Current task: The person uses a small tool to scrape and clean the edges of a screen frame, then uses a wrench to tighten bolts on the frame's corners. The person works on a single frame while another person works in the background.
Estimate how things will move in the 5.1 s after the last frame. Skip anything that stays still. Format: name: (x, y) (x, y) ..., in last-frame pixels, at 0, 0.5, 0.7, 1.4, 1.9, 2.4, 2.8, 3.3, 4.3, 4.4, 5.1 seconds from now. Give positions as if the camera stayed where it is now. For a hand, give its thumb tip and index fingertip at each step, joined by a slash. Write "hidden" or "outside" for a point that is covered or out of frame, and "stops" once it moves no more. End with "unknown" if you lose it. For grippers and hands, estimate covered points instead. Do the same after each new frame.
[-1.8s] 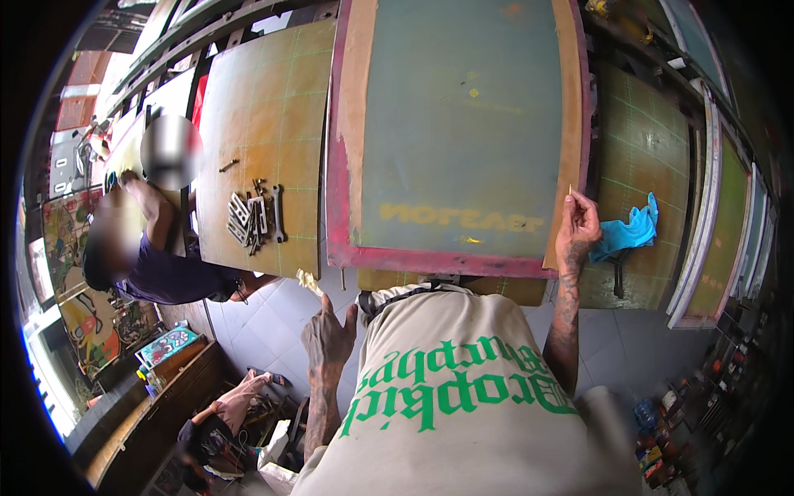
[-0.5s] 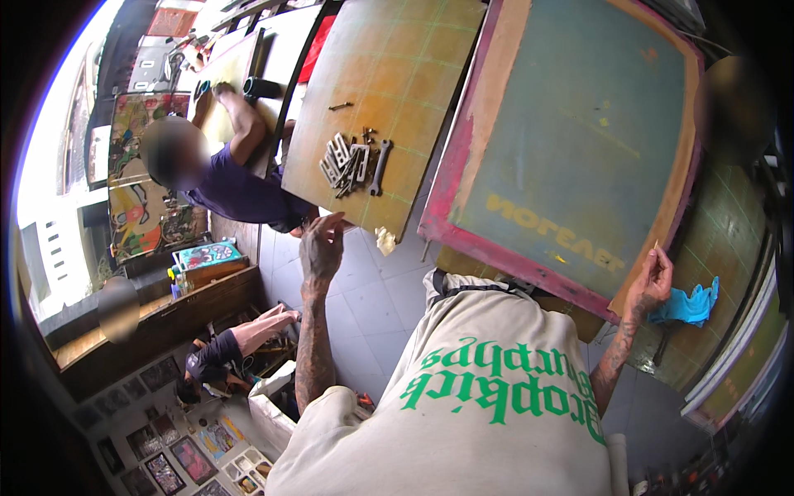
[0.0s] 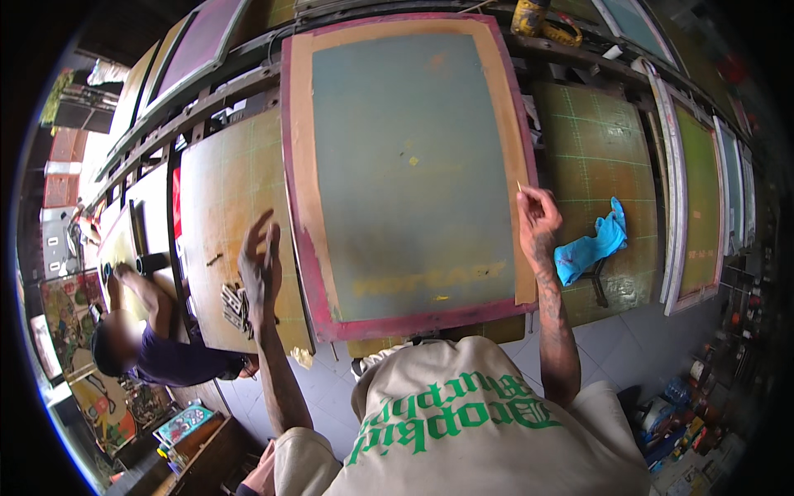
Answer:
small thin scraping tool: (519, 186) (498, 80) (504, 83) (501, 81) (502, 83) (500, 82) (498, 83) (500, 82) (491, 68) (485, 68) (483, 74)
left hand: (274, 225)/(264, 210) (374, 115)/(358, 93) (463, 89)/(453, 79) (480, 80)/(469, 72) (484, 75)/(470, 76) (474, 68)/(466, 71) (472, 72)/(470, 72) (482, 80)/(471, 78) (475, 88)/(466, 81) stops
right hand: (522, 195)/(523, 190) (500, 86)/(501, 83) (506, 89)/(507, 85) (500, 89)/(503, 83) (500, 90)/(502, 85) (499, 88)/(502, 83) (497, 89)/(499, 83) (496, 88)/(499, 85) (498, 67)/(496, 66) (495, 65)/(494, 63) (495, 70)/(486, 69)

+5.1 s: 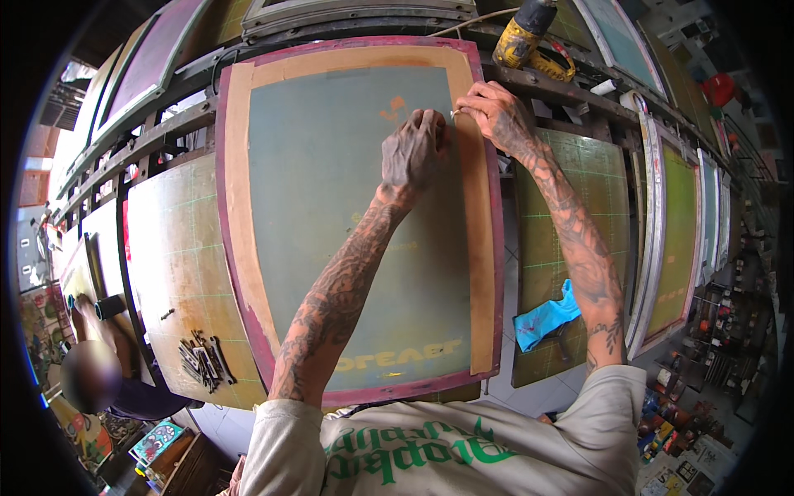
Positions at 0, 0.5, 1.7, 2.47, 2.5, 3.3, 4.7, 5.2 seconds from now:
small thin scraping tool: (455, 113) (455, 112) (455, 111) (452, 112) (452, 111) (458, 108) (507, 120) hidden
left hand: (442, 140)/(439, 125) (444, 141)/(440, 126) (445, 142)/(437, 130) (446, 135)/(437, 129) (446, 135)/(437, 129) (440, 120)/(451, 106) (488, 158)/(488, 149) (438, 141)/(438, 119)
right hand: (470, 109)/(460, 107) (465, 112)/(462, 105) (463, 110)/(458, 107) (459, 112)/(457, 111) (459, 112)/(457, 111) (471, 111)/(466, 103) (506, 127)/(506, 123) (484, 124)/(481, 105)

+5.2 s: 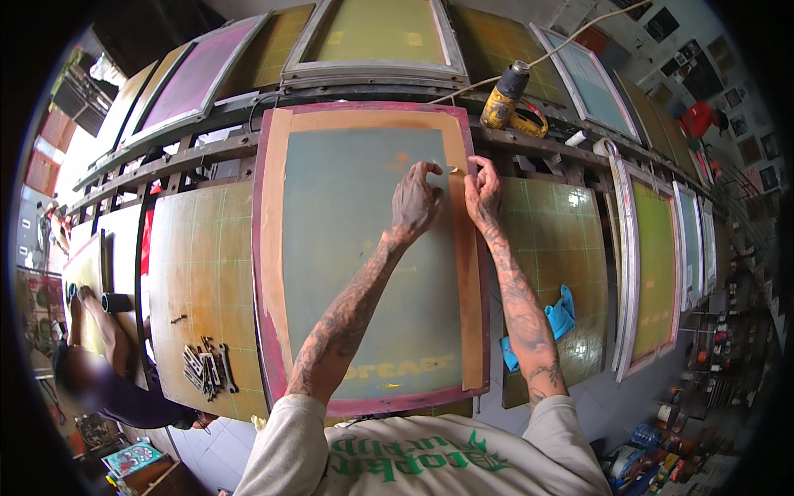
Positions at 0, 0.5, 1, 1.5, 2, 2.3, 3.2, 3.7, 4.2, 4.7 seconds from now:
small thin scraping tool: hidden hidden hidden hidden hidden (485, 238) (485, 247) (487, 288) (484, 328) (486, 352)
small curled brown tape scrap: (454, 171) (463, 186) (622, 399) (503, 332) (414, 308) stops
left hand: (435, 190)/(435, 172) (442, 191)/(444, 178) (452, 198)/(458, 187) (470, 235)/(483, 230) (464, 229)/(477, 220) (459, 211)/(466, 201) (475, 244)/(480, 238) (476, 285)/(483, 280) (472, 302)/(486, 297) (473, 344)/(484, 341)
right hand: (472, 177)/(470, 161) (482, 193)/(475, 184) (622, 406)/(628, 397) (509, 333)/(510, 330) (486, 268)/(493, 259) (490, 242)/(494, 237) (488, 251)/(486, 247) (491, 296)/(489, 293) (492, 330)/(492, 327) (492, 357)/(491, 353)

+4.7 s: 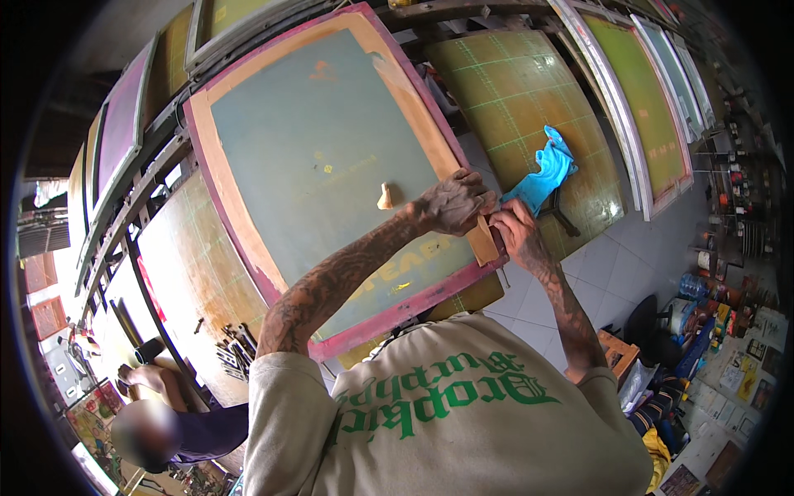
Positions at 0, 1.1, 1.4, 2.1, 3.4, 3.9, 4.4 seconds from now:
small thin scraping tool: (491, 221) (497, 253) (496, 254) (494, 253) hidden hidden hidden
long brown tape strip: (440, 159) (467, 203) (461, 196) outside (266, 225) (263, 234) (207, 348)
short brown tape remnant: hidden hidden hidden (373, 45) (375, 34) outside hidden
left hand: (473, 215)/(483, 209) (459, 247)/(463, 246) (438, 174)/(430, 173) unknown
right hand: (500, 223)/(497, 220) (508, 252)/(506, 249) (508, 252)/(505, 250) (507, 250)/(505, 249) (375, 28)/(379, 36) outside (306, 303)/(307, 307)

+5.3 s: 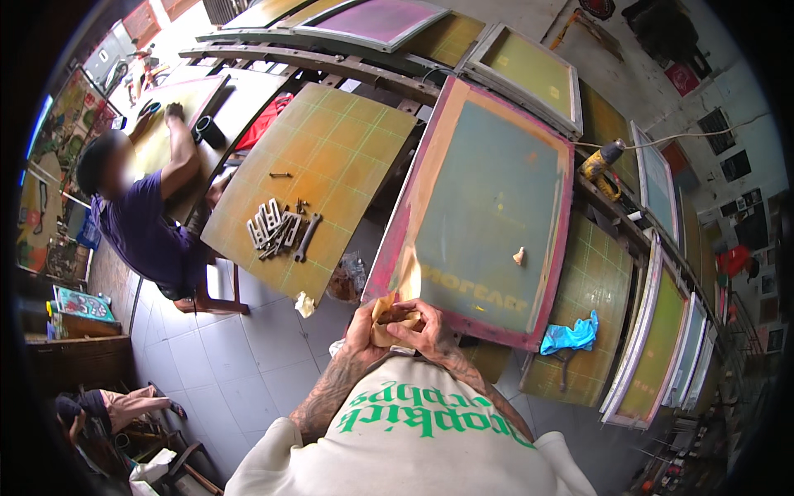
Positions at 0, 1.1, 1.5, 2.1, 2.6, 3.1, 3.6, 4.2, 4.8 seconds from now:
long brown tape strip: (397, 310) (423, 387) (404, 391) (448, 400) (416, 418) (353, 415) (367, 411) (393, 412) (413, 417)
small curled brown tape scrap: (520, 257) (515, 254) (521, 249) (515, 257) (419, 424) (348, 415) (361, 391) hidden hidden
left hand: (382, 297)/(403, 300) (431, 394)/(433, 402) (415, 400)/(407, 406) (439, 418)/(432, 421) (400, 424)/(397, 418) (340, 418)/(337, 412) (356, 415)/(356, 409) (389, 412)/(389, 404) (412, 412)/(408, 392)
right hand: (391, 327)/(396, 305) (510, 263)/(514, 251) (517, 252)/(517, 248) (512, 260)/(512, 260) (418, 422)/(419, 417) (359, 412)/(362, 409) (376, 391)/(379, 387) (387, 400)/(391, 395) (421, 390)/(423, 395)

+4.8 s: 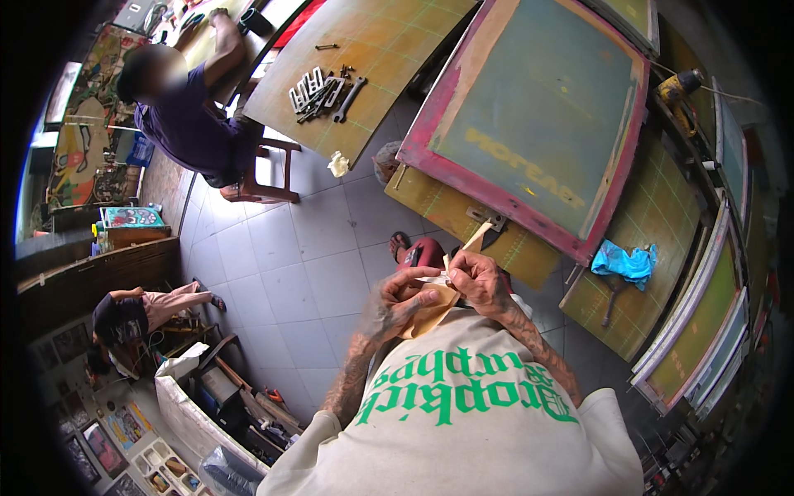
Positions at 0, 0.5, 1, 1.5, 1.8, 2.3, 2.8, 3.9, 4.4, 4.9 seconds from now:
long brown tape strip: (434, 304) (459, 297) (457, 295) (438, 297) (441, 324) (443, 245) (426, 222) (403, 234) (388, 229) (396, 229)
left hand: (434, 296)/(436, 272) (452, 266)/(474, 266) (460, 258)/(467, 279) (452, 273)/(450, 285) (462, 344)/(454, 344) (428, 220)/(452, 232) (422, 218)/(434, 223) (404, 207)/(403, 217) (394, 193)/(390, 211) (409, 211)/(411, 197)
right hand: (450, 271)/(451, 280) (464, 291)/(468, 291) (446, 301)/(452, 295) (445, 298)/(451, 296) (487, 264)/(491, 270) (448, 263)/(450, 261) (452, 250)/(467, 249) (420, 252)/(425, 244) (427, 245)/(433, 261) (436, 251)/(447, 250)

